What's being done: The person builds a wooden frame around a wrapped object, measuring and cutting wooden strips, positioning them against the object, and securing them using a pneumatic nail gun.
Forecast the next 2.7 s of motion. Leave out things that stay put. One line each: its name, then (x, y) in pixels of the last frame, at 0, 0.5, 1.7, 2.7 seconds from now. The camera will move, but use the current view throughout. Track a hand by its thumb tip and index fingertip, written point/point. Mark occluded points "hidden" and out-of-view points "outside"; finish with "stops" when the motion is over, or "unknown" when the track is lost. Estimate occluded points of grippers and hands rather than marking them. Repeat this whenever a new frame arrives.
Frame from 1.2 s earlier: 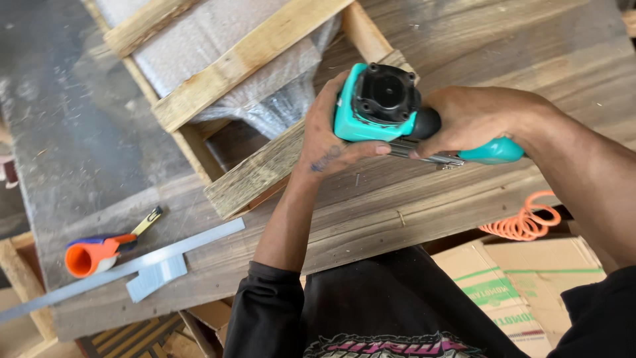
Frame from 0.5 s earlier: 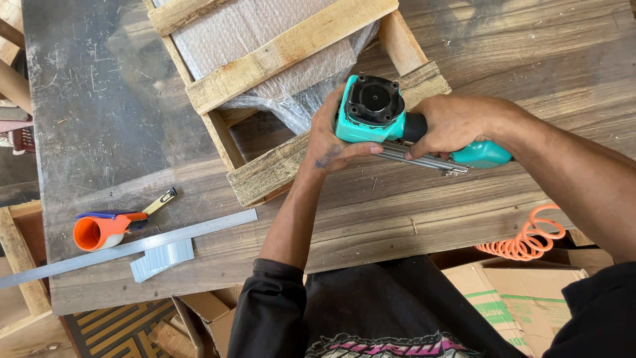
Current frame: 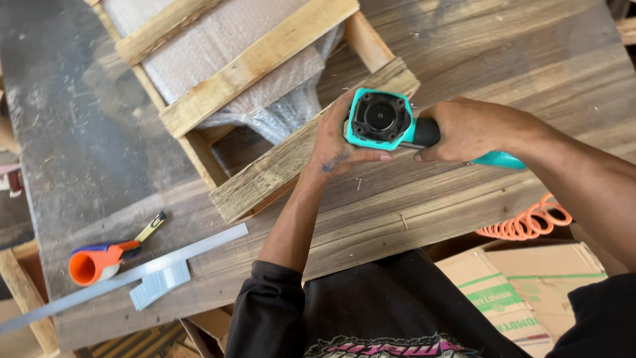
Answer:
teal pneumatic nail gun: (412, 129) (475, 129) (474, 135) (474, 135)
wooden crate with bubble-wrapped object: (253, 78) (253, 78) (265, 67) (271, 79)
left hand: (390, 158)/(366, 88) (446, 145)/(414, 116) (317, 151)/(291, 140) (309, 159)/(286, 155)
right hand: (420, 160)/(423, 146) (480, 145)/(482, 140) (344, 145)/(340, 103) (318, 144)/(333, 119)

